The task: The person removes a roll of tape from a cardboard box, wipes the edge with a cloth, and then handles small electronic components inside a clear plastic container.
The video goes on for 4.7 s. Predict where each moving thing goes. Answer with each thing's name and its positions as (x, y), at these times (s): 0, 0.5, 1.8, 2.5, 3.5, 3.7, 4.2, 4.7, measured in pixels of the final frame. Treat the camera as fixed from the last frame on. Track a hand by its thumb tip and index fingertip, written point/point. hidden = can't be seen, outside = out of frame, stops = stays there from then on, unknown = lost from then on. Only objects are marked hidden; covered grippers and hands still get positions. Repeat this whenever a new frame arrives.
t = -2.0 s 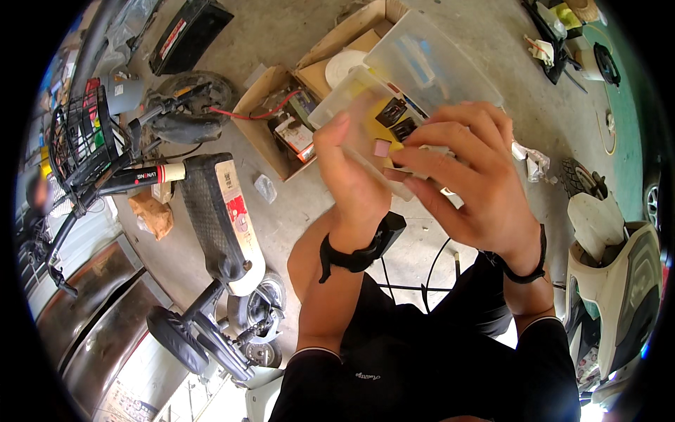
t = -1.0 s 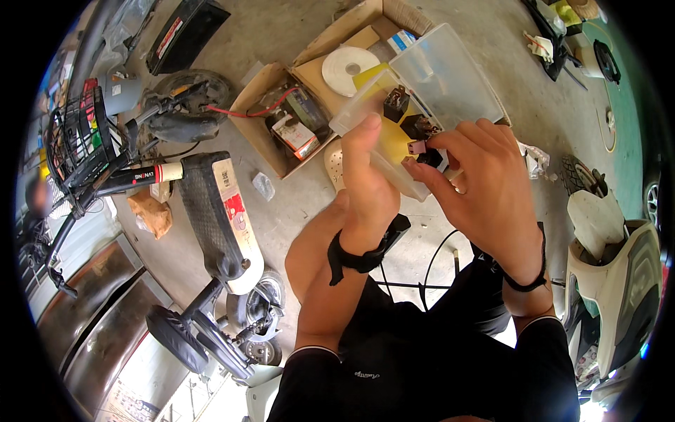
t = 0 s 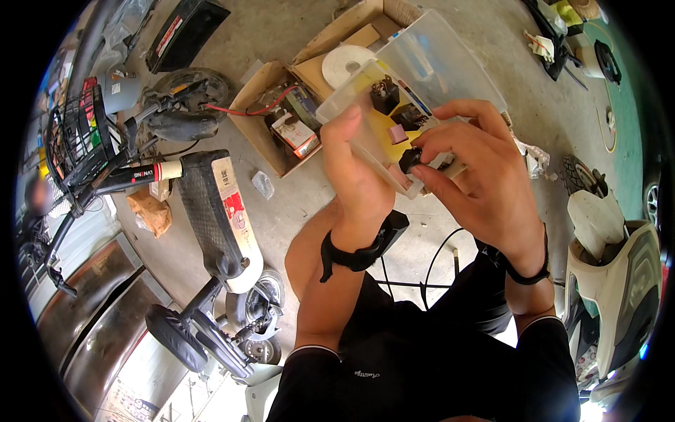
clear plastic hinged box: (409, 100) (404, 97) (436, 127) (435, 123) (429, 120) (420, 116) (413, 112) (429, 122)
black relay: (410, 160) (417, 134) (458, 154) (460, 163) (458, 157) (451, 159) (439, 157) (449, 162)
black relay: (384, 96) (381, 95) (426, 113) (430, 125) (424, 122) (421, 128) (416, 121) (429, 128)
black relay: (409, 117) (406, 116) (445, 133) (450, 144) (445, 138) (438, 142) (430, 131) (440, 142)
small pink cube fuse: (398, 134) (396, 132) (429, 156) (429, 158) (427, 160) (422, 156) stops
long brownish-pink fuse: (399, 176) (400, 172) (427, 190) (433, 185) (431, 182) (424, 180) (417, 175) (428, 183)
yellow tape roll: (380, 116) (377, 117) (414, 112) (413, 113) (409, 115) (402, 120) (396, 122) (408, 116)
left hand: (340, 110)/(389, 84) (341, 109)/(388, 79) (404, 125)/(434, 102) (395, 117)/(436, 99) (387, 115)/(438, 99) (370, 107)/(420, 87) (372, 109)/(417, 86) (393, 118)/(432, 95)
right hand: (435, 172)/(435, 153) (448, 144)/(439, 134) (446, 137)/(442, 104) (454, 145)/(441, 116) (452, 140)/(443, 110) (450, 155)/(435, 116) (442, 164)/(436, 150) (434, 159)/(439, 149)

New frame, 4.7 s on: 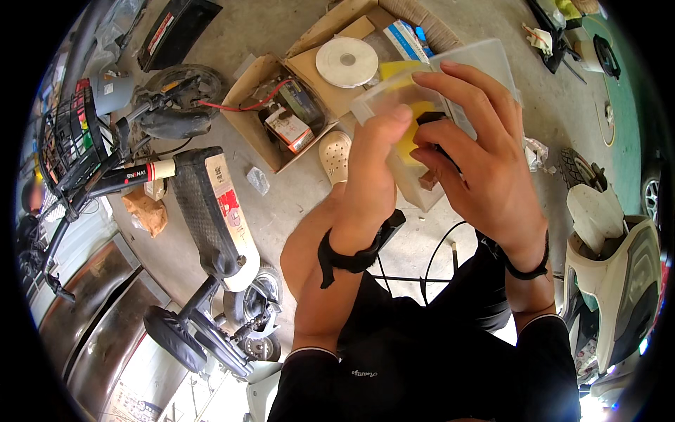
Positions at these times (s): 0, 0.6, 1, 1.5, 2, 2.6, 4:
clear plastic hinged box: (430, 114) (434, 126) (432, 122) (437, 129) (428, 115) (420, 115) (435, 129)
black relay: (452, 157) (464, 164) (461, 168) hidden hidden (445, 159) (449, 174)
black relay: (430, 120) (443, 132) (439, 136) (447, 128) (431, 124) (421, 123) (434, 136)
black relay: (442, 135) (455, 148) (450, 151) hidden hidden (434, 146) (441, 155)
small pink cube fuse: (420, 146) (424, 143) (427, 142) (437, 113) (423, 106) (415, 106) hidden
long brownish-pink fuse: (429, 179) (434, 187) (430, 185) (438, 187) (432, 180) (416, 172) (433, 107)
yellow tape roll: (407, 108) (417, 105) (412, 105) (421, 111) (408, 115) (401, 117) (414, 122)
left hand: (392, 109)/(432, 86) (407, 119)/(446, 93) (400, 116)/(437, 93) (411, 118)/(445, 97) (391, 103)/(431, 93) (374, 107)/(420, 87) (403, 112)/(442, 103)
right hand: (435, 154)/(441, 143) (447, 142)/(448, 119) (453, 144)/(440, 126) (456, 119)/(451, 99) (457, 135)/(450, 115) (432, 161)/(438, 141) (448, 125)/(448, 103)

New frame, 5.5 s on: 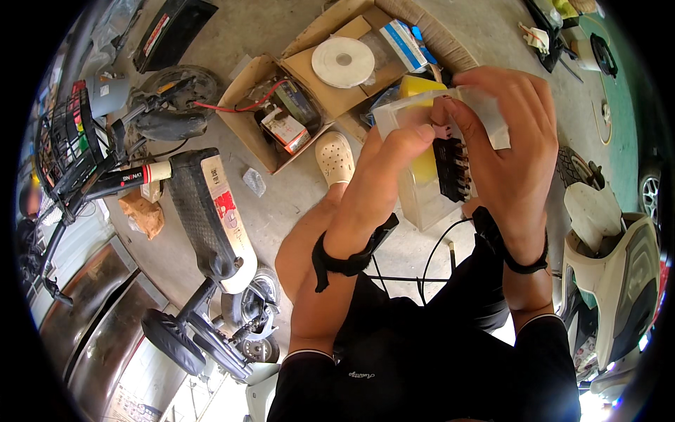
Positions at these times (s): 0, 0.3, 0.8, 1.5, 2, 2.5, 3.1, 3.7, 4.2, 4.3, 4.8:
clear plastic hinged box: (435, 148) (435, 159) (430, 153) (412, 117) (367, 116) (346, 117) (352, 59) (299, 75) (266, 71) (247, 85) (229, 87)
black relay: (454, 189) (452, 199) (449, 194) (439, 161) hidden hidden hidden hidden hidden hidden hidden
black relay: (446, 151) (451, 165) (445, 158) (414, 122) hidden hidden hidden hidden hidden hidden hidden
black relay: (450, 170) (451, 182) (447, 176) (427, 141) hidden hidden hidden hidden hidden hidden hidden
small pink cube fuse: (442, 131) (434, 125) (421, 116) (402, 103) hidden hidden hidden hidden hidden hidden hidden
long brownish-pink fuse: (440, 111) (430, 105) (412, 95) (388, 83) hidden hidden hidden hidden hidden hidden hidden
yellow tape roll: (421, 116) (431, 104) (426, 100) (393, 132) (371, 136) (364, 139) (352, 146) (382, 78) (303, 129) (304, 128) (276, 156)
gray-brown cloth: hidden hidden hidden hidden hidden hidden (424, 163) (424, 163) (422, 133) (416, 128) (416, 86)
left hand: (419, 127)/(448, 116) (441, 146)/(457, 130) (424, 137)/(449, 117) (351, 104)/(399, 72) (257, 113)/(347, 60) (311, 106)/(356, 58) (320, 106)/(351, 47) (265, 101)/(299, 52) (254, 78)/(269, 62) (223, 92)/(246, 73) (218, 106)/(230, 80)
right hand: (466, 108)/(470, 82) (457, 123)/(455, 90) (453, 120)/(446, 90) (512, 104)/(512, 58) (399, 184)/(394, 105) (368, 208)/(410, 55) (412, 108)/(420, 47) (466, 70)/(440, 53) (431, 127)/(437, 119) (420, 143)/(427, 132) (491, 71)/(457, 57)

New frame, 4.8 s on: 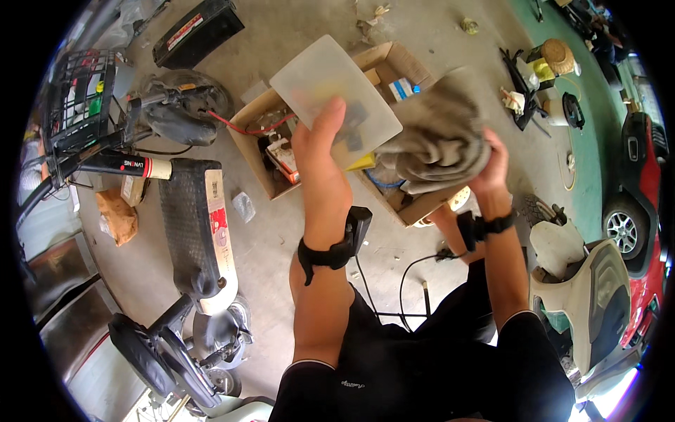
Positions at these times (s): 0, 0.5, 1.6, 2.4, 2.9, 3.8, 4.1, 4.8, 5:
clear plastic hinged box: (335, 97) (404, 100) (403, 109) (505, 115) (509, 111) (493, 116) (481, 107) (487, 114) (493, 110)
yellow tape roll: (361, 160) hidden (406, 132) (412, 104) (412, 104) (412, 104) (412, 104) (412, 104) hidden
gray-brown cloth: (438, 135) (468, 121) (542, 140) (538, 109) (550, 102) (527, 95) (521, 104) (529, 110) (526, 109)
left hand: (331, 107)/(329, 92) (428, 122)/(410, 111) (403, 101)/(404, 103) (522, 147)/(491, 81) (515, 130)/(491, 81) (506, 120)/(473, 84) (503, 110)/(467, 90) (497, 102)/(472, 88) (504, 109)/(473, 82)
right hand: (487, 129)/(464, 118) (464, 122)/(445, 112) (555, 134)/(544, 121) (509, 128)/(498, 110) (529, 132)/(513, 96) (513, 126)/(493, 105) (490, 128)/(491, 108) (510, 132)/(503, 110) (501, 134)/(498, 110)

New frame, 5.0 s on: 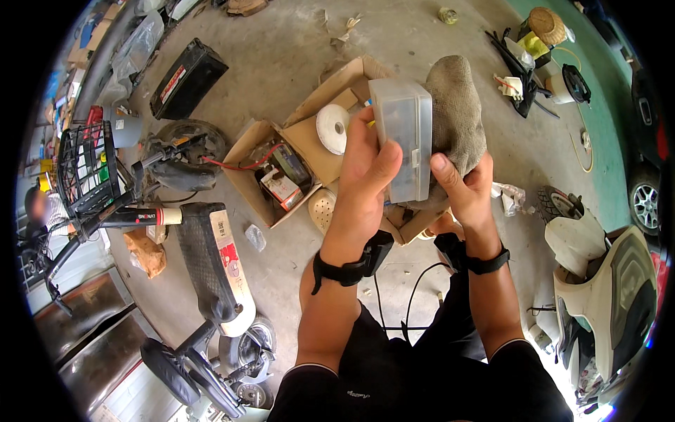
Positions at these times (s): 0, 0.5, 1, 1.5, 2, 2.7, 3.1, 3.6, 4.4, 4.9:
clear plastic hinged box: (403, 137) (400, 134) (402, 136) (399, 137) (395, 133) (387, 138) (387, 136) (378, 134) (393, 139) (389, 137)
gray-brown cloth: (456, 118) (452, 115) (456, 119) (453, 121) (448, 123) (442, 125) (441, 124) (430, 126) (441, 126) (437, 123)
left hand: (396, 140)/(387, 104) (408, 168)/(383, 101) (410, 168)/(380, 106) (407, 168)/(382, 105) (401, 174)/(364, 110) (391, 180)/(362, 111) (393, 179)/(356, 111) (383, 175)/(359, 107) (402, 190)/(373, 114) (403, 194)/(370, 112)
right hand: (430, 158)/(430, 126) (426, 161)/(430, 117) (422, 171)/(432, 115) (419, 168)/(428, 120) (411, 175)/(419, 123) (403, 177)/(411, 126) (406, 182)/(410, 126) (387, 181)/(398, 127) (405, 168)/(410, 139) (402, 170)/(408, 130)

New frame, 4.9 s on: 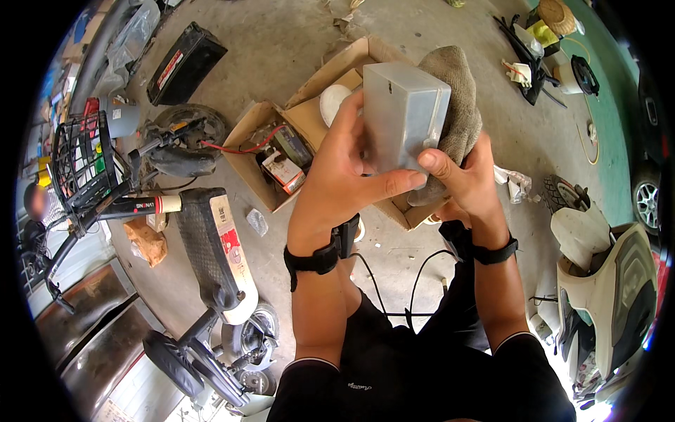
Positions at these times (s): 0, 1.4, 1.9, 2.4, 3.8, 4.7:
clear plastic hinged box: (405, 116) (397, 117) (398, 119) (398, 119) (388, 115) (394, 117)
left hand: (421, 179)/(383, 89) (412, 171)/(381, 95) (411, 172)/(379, 95) (424, 181)/(375, 89) (403, 157)/(358, 82) (410, 167)/(364, 88)
right hand: (420, 152)/(425, 110) (412, 148)/(415, 118) (411, 149)/(416, 116) (409, 168)/(415, 107) (419, 135)/(419, 115) (412, 143)/(423, 107)

